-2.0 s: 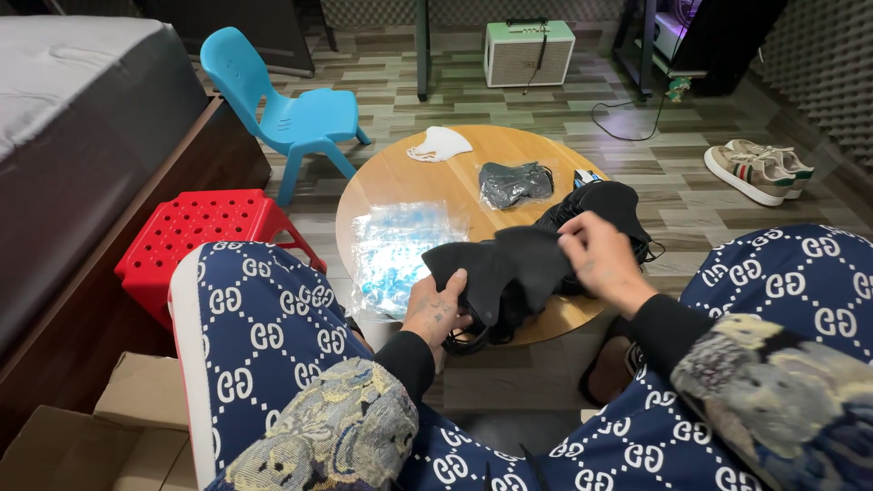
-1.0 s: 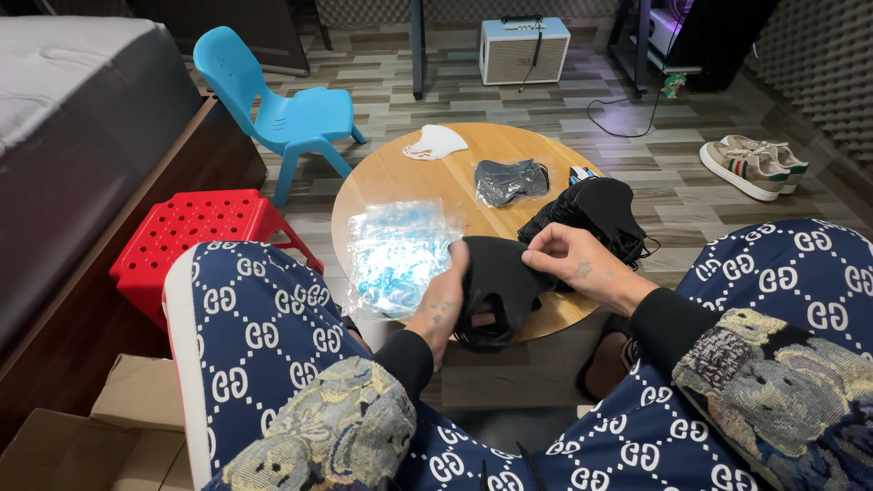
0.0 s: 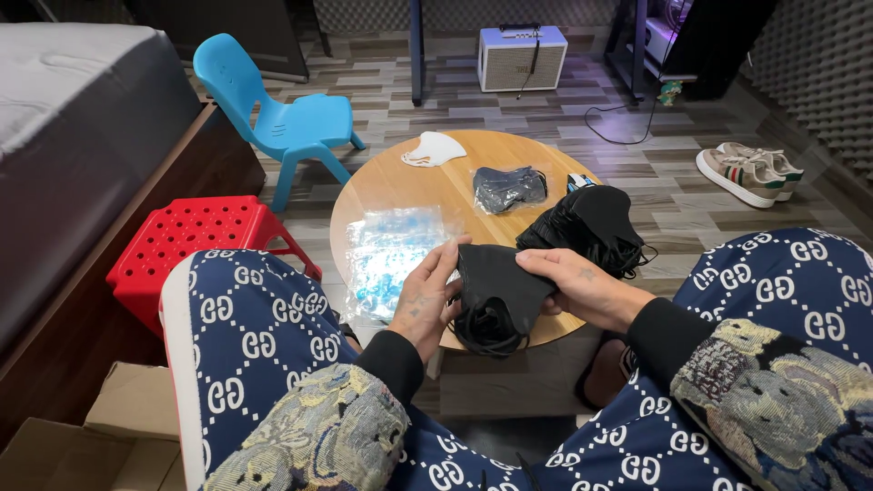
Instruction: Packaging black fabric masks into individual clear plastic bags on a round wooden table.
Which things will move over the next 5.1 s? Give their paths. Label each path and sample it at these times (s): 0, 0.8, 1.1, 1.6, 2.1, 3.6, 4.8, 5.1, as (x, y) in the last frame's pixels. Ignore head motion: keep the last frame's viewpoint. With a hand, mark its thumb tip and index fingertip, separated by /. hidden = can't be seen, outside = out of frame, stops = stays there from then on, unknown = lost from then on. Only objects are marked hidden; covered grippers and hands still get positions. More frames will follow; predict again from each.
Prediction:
thin stack of black fabric masks: (498, 292) (466, 289) (465, 289) (464, 287) (485, 293) (497, 292) (465, 291) (460, 289)
left hand: (458, 244)/(470, 239) (457, 272)/(450, 284) (457, 270)/(451, 282) (458, 271)/(449, 282) (466, 275)/(459, 287) (465, 237)/(461, 247) (456, 274)/(451, 285) (448, 273)/(440, 284)
right hand: (515, 260)/(513, 280) (515, 277)/(516, 276) (512, 300)/(510, 295) (540, 270)/(536, 249) (522, 271)/(510, 265) (515, 253)/(510, 272) (518, 295)/(518, 293) (523, 295)/(526, 283)

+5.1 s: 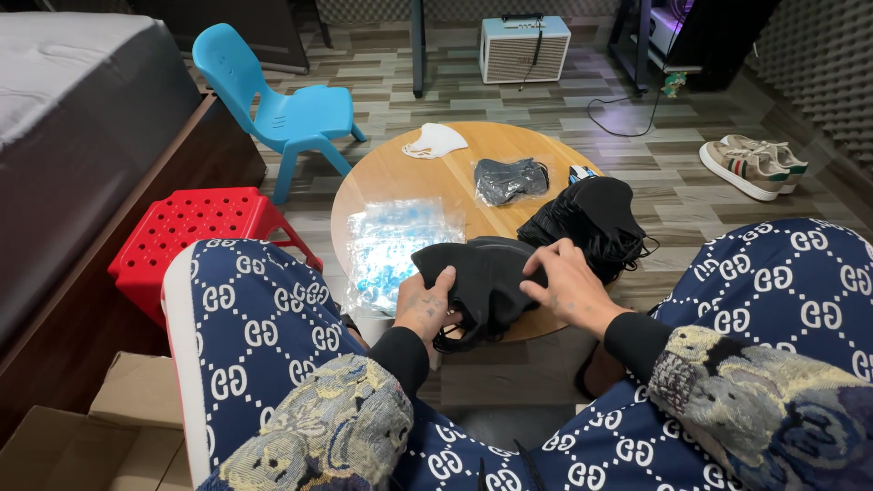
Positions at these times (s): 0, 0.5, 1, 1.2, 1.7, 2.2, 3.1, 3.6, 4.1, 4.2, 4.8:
thin stack of black fabric masks: (461, 281) (460, 283) (470, 283) (490, 290) (493, 290) (497, 289) (499, 292) (500, 276) (513, 270) stops
left hand: (450, 265)/(442, 276) (451, 264)/(440, 275) (459, 260)/(446, 273) (494, 264)/(487, 281) (485, 247)/(495, 279) (487, 249)/(484, 260) (495, 250)/(472, 252) (483, 264)/(470, 265) (376, 263)/(351, 265) (375, 270)/(345, 273) (380, 282)/(334, 286)
right hand: (525, 287)/(527, 275) (540, 260)/(543, 248) (539, 244)/(530, 237) (520, 264)/(521, 255) (515, 264)/(520, 253) (515, 248)/(510, 260) (515, 249)/(514, 266) (497, 254)/(498, 257) (512, 249)/(514, 249) stops

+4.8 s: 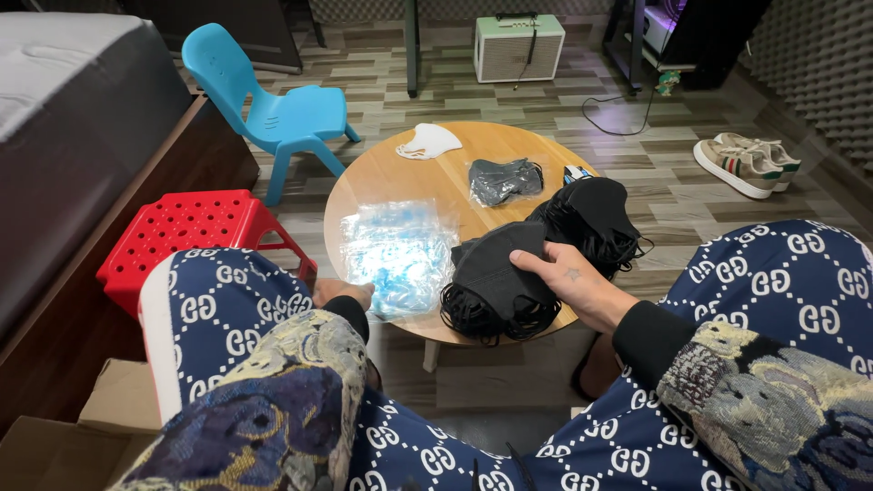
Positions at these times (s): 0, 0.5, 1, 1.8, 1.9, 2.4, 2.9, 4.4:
thin stack of black fabric masks: (507, 276) (507, 276) (525, 256) (561, 206) (555, 203) (525, 237) (483, 278) (471, 243)
clear plastic bag: (398, 261) (395, 261) (421, 217) (460, 275) (462, 273) (479, 272) (482, 287) (479, 250)
left hand: (373, 287)/(326, 291) (361, 261)/(358, 261) (423, 220)/(422, 200) (453, 241)/(442, 236) (459, 242)/(448, 236) (490, 255)/(483, 240) (495, 257)/(492, 230) (465, 222)/(452, 219)
right hand: (508, 255)/(507, 255) (508, 252)/(508, 256) (527, 232)/(521, 241) (560, 187)/(560, 190) (557, 184)/(557, 179) (511, 234)/(506, 228) (515, 264)/(505, 266) (522, 221)/(518, 220)

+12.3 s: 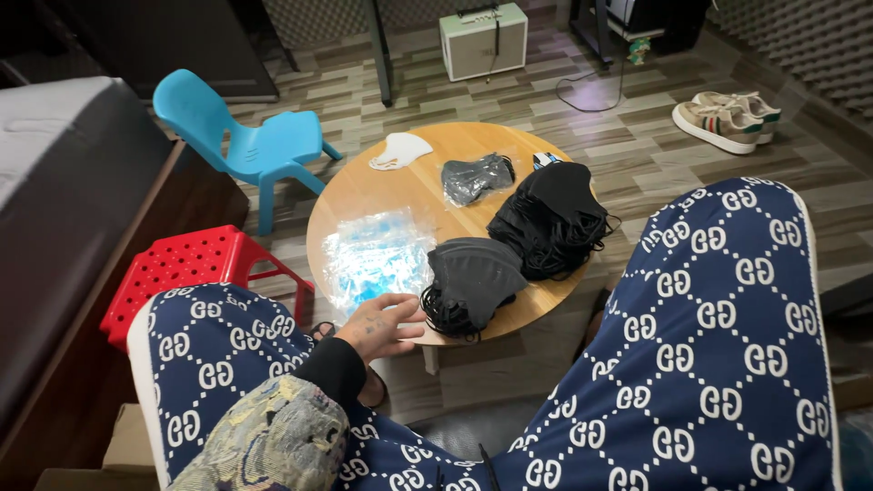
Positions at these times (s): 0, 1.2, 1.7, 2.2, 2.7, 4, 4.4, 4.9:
thick stack of black fabric masks: hidden hidden hidden (720, 111) (465, 236) (473, 278) (461, 260) (464, 251)
left hand: (418, 301)/(413, 299) (421, 301)/(418, 300) (431, 282)/(428, 282) (417, 263)/(425, 259) (447, 281)/(454, 253) (457, 247)/(441, 227) (440, 220)/(450, 230) (452, 208)/(439, 209)

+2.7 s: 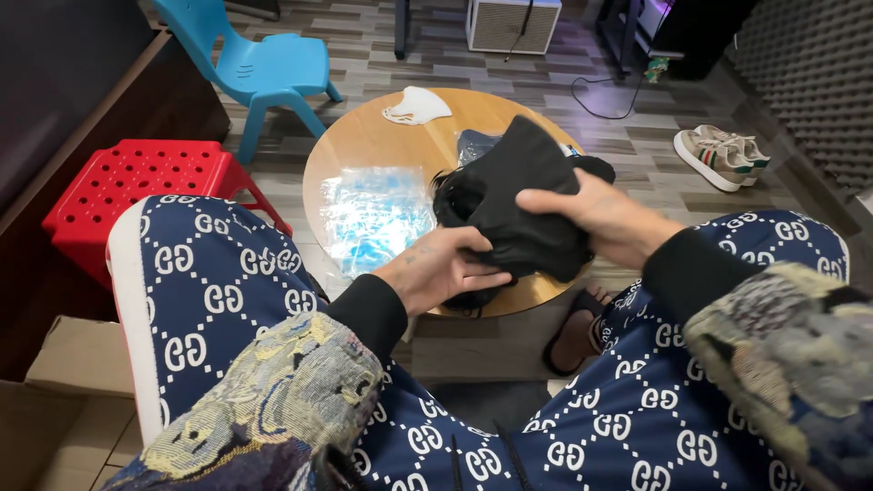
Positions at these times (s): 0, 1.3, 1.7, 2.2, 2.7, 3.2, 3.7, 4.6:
thick stack of black fabric masks: (518, 202) (528, 245) (513, 225) (517, 217) (538, 257) (488, 241) stops
left hand: (495, 244)/(493, 218) (528, 209)/(494, 188) (517, 176)/(501, 193) (533, 167)/(493, 168) (531, 259)/(490, 246) (485, 253)/(455, 253) (472, 247)/(428, 243) (445, 256)/(421, 246)
right hand: (508, 199)/(525, 174) (514, 226)/(513, 173) (599, 113)/(531, 156) (611, 114)/(540, 148) (539, 240)/(530, 234) (498, 220)/(503, 209) (498, 213)/(512, 195) (512, 228)/(525, 201)

